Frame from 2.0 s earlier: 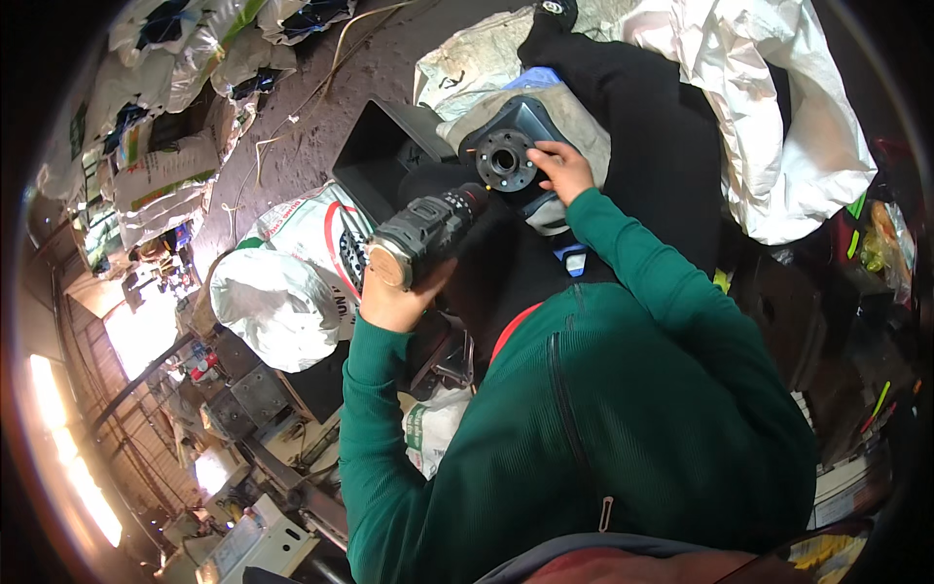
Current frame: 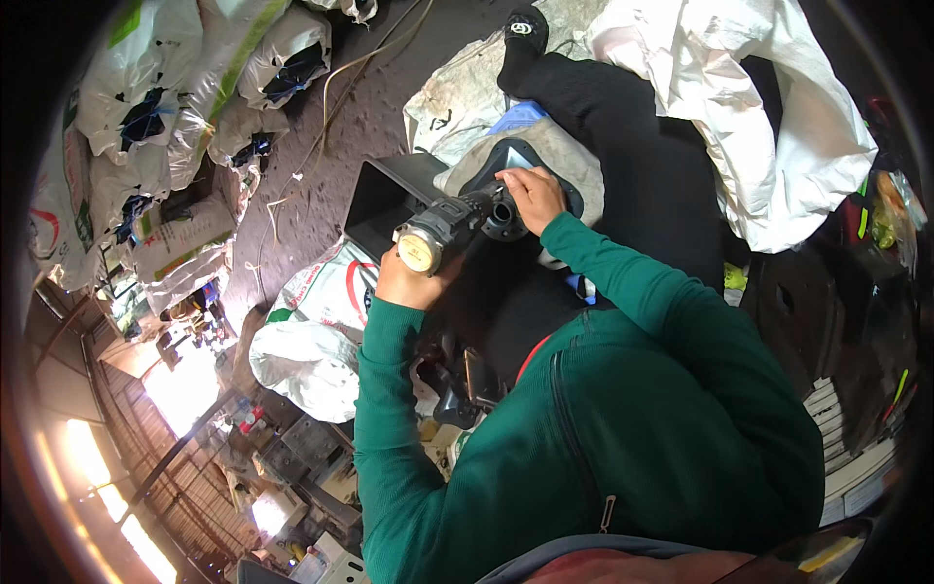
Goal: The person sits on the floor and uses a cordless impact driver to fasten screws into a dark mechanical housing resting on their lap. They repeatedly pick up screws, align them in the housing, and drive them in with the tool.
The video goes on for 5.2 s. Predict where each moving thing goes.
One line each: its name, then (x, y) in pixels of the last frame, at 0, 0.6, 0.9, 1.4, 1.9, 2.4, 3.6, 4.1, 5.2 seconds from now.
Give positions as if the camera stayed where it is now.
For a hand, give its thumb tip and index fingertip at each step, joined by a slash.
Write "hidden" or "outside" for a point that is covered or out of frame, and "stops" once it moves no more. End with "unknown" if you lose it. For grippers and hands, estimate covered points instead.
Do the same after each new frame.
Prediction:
grey cordless impact driver: (441, 231) (452, 228) (451, 230) (530, 326) stops
black horn-shaped housing with round flange: (511, 187) (515, 184) (519, 177) (460, 172) (450, 389) (489, 374) hidden hidden hidden
black horn-shaped housing: hidden hidden hidden (451, 407) (451, 407) (450, 405) (278, 364) (532, 172) (536, 183)
left hand: (456, 266)/(443, 233) (466, 249)/(453, 218) (468, 270)/(449, 238) (518, 369)/(484, 329) (435, 409)/(442, 402) (462, 402)/(457, 408) (306, 384)/(292, 383) (501, 203)/(479, 184) (504, 323)/(491, 301)
right hand: (508, 178)/(501, 174) (507, 178)/(504, 178) (506, 174)/(511, 170) (470, 171)/(459, 174) (472, 240)/(465, 229) (552, 170)/(549, 166) (743, 21)/(723, 14) (717, 87)/(721, 80) (558, 136)/(555, 119)

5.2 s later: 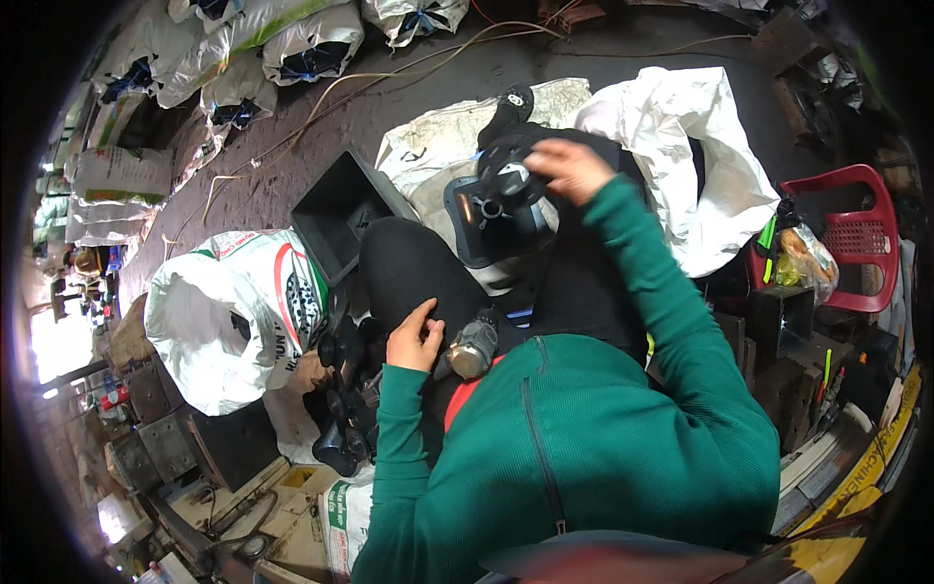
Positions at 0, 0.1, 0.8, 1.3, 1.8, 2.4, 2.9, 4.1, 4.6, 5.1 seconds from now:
round black flange with holes: (509, 181) (487, 210) stops
left hand: (438, 326)/(430, 302) (440, 327)/(431, 304) (422, 311)/(420, 298) (418, 301)/(418, 293) (418, 300)/(418, 296) stops
right hand: (540, 161)/(537, 154) (500, 190)/(501, 185) (613, 101)/(616, 88) (772, 313)/(778, 311) (764, 304)/(774, 304) (761, 309)/(768, 309) (763, 308)/(769, 308) (775, 302)/(783, 298) (789, 297)/(782, 294) (791, 297)/(783, 297)

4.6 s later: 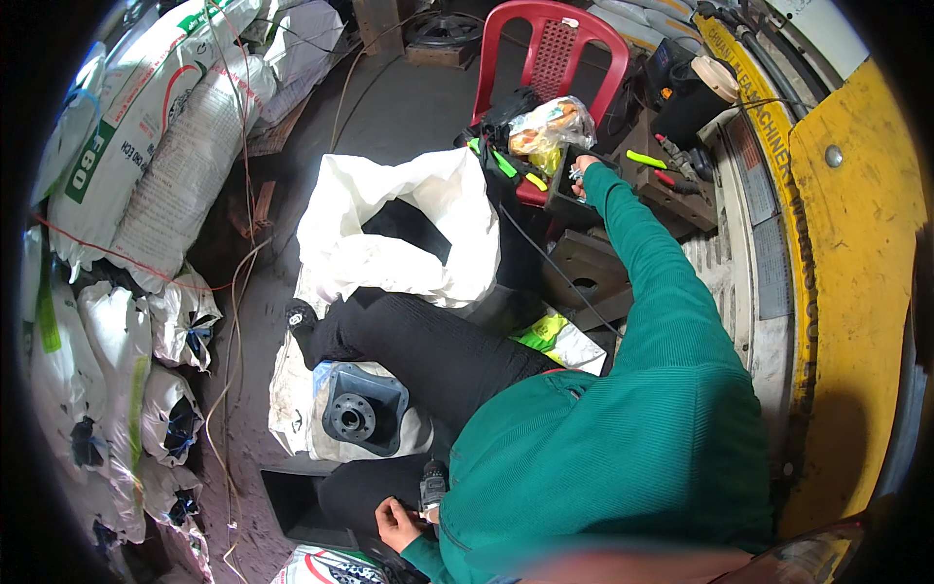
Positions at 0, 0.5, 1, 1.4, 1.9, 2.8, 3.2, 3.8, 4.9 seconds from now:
grey cordless impact driver: (433, 489) (433, 489) (433, 489) (433, 489) (433, 489) (433, 489) (433, 499) (395, 514) (384, 517)
handful of silver screws: (576, 174) (580, 179) hidden hidden hidden (367, 446) (392, 431) (380, 437) (389, 442)
left hand: (393, 500)/(394, 500) (394, 501)/(395, 501) (406, 488)/(402, 488) (405, 486)/(399, 485) (416, 490)/(404, 484) (434, 533)/(409, 522) (454, 506)/(420, 494) (420, 518)/(379, 505) (411, 522)/(381, 507)
right hand: (575, 161)/(570, 166) (576, 159)/(572, 168) (576, 151)/(577, 161) (565, 123)/(564, 134) (439, 89)/(439, 99) (340, 433)/(335, 450) (352, 423)/(353, 439) (345, 415)/(346, 439) (347, 424)/(365, 443)

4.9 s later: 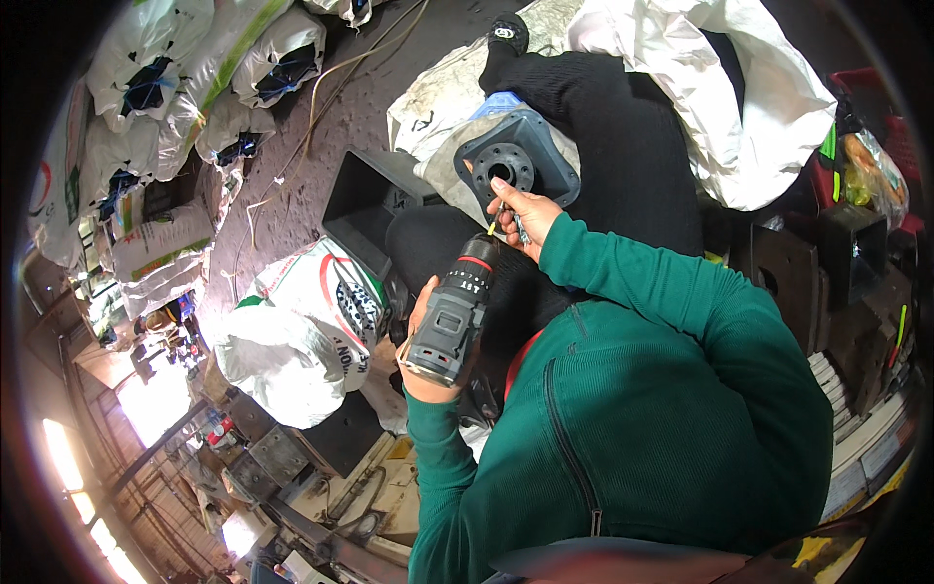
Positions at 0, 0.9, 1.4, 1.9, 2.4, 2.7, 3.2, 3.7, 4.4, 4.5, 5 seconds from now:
grey cordless impact driver: (452, 314) (418, 239) (404, 213) (403, 207) (413, 196) (420, 189) (428, 187) (447, 282) (462, 285) stops
handful of silver screws: (521, 232) hidden hidden hidden hidden hidden hidden (562, 195) (547, 218) (546, 218) (541, 228)
left hand: (468, 329)/(456, 295) (437, 268)/(416, 232) (421, 247)/(411, 219) (418, 241)/(405, 214) (422, 230)/(414, 200) (424, 224)/(419, 194) (438, 221)/(426, 193) (468, 309)/(461, 271) (482, 308)/(468, 269) (481, 308)/(468, 270) (477, 313)/(466, 277)
right hand: (495, 180)/(494, 211) (525, 159)/(527, 159) (507, 165)/(515, 177) (504, 161)/(514, 172) (510, 170)/(521, 176) (513, 176)/(528, 182) (517, 177)/(533, 182) (559, 161)/(534, 165) (534, 194)/(509, 187) (532, 194)/(508, 188) (525, 199)/(503, 201)

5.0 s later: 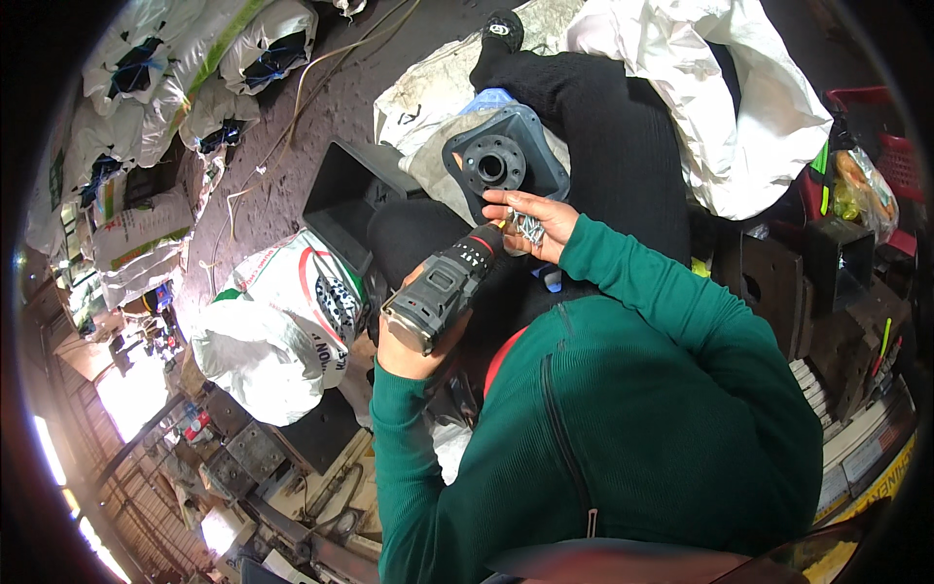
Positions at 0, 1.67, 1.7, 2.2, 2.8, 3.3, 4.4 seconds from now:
grey cordless impact driver: (442, 289) (411, 269) (407, 264) (402, 219) (405, 211) (419, 182) (386, 188)
black horn-shaped housing: (505, 161) (505, 161) (494, 165) (479, 158) stops
round black flange with holes: (493, 165) (493, 165) (490, 168) (475, 173) (475, 176) stops
left hand: (462, 313)/(452, 277) (431, 294)/(414, 252) (428, 288)/(410, 245) (422, 242)/(402, 195) (422, 236)/(404, 190) (423, 215)/(413, 179) (412, 230)/(400, 202)
right hand: (514, 198)/(490, 200) (547, 155)/(533, 162) (542, 146)/(529, 154) (492, 145)/(495, 152) stops

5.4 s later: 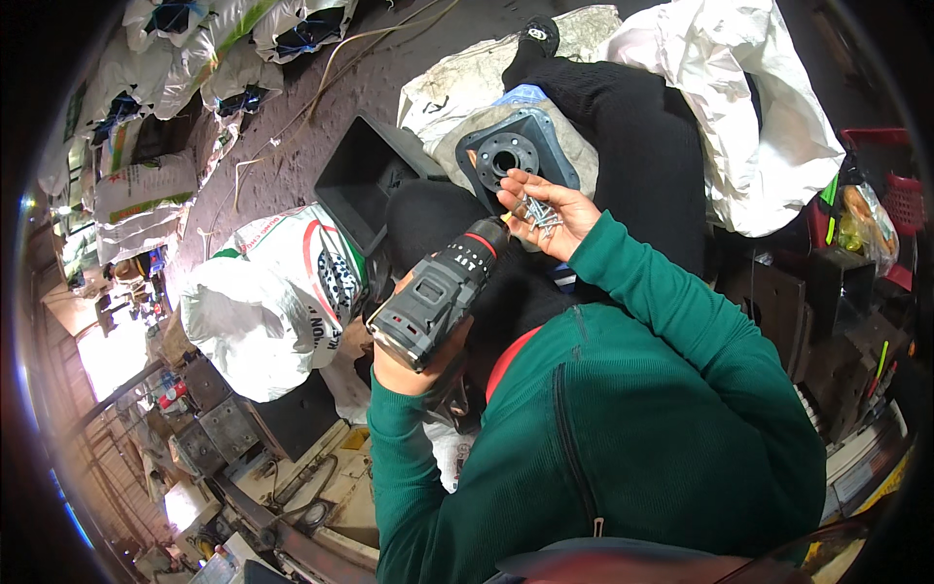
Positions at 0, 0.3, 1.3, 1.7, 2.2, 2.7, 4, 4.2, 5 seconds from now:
grey cordless impact driver: (438, 293) (438, 292) (422, 268) (430, 213) (443, 213) (444, 207) (449, 255) (459, 263) (439, 269)
handful of silver screws: (540, 215) (537, 218) (560, 225) hidden hidden hidden (551, 223) (552, 216) (551, 229)
left hand: (460, 324)/(450, 282) (459, 320)/(452, 278) (442, 295)/(433, 250) (443, 245)/(434, 214) (434, 252)/(436, 203) (461, 235)/(449, 208) (475, 292)/(462, 247) (482, 295)/(467, 248) (461, 307)/(450, 281)
right hand: (530, 188)/(510, 174) (526, 188)/(509, 179) (547, 185)/(531, 190) (529, 160)/(527, 163) (522, 170)/(522, 181) (523, 168)/(527, 172) (537, 184)/(512, 198) (543, 174)/(512, 194) (529, 203)/(517, 210)

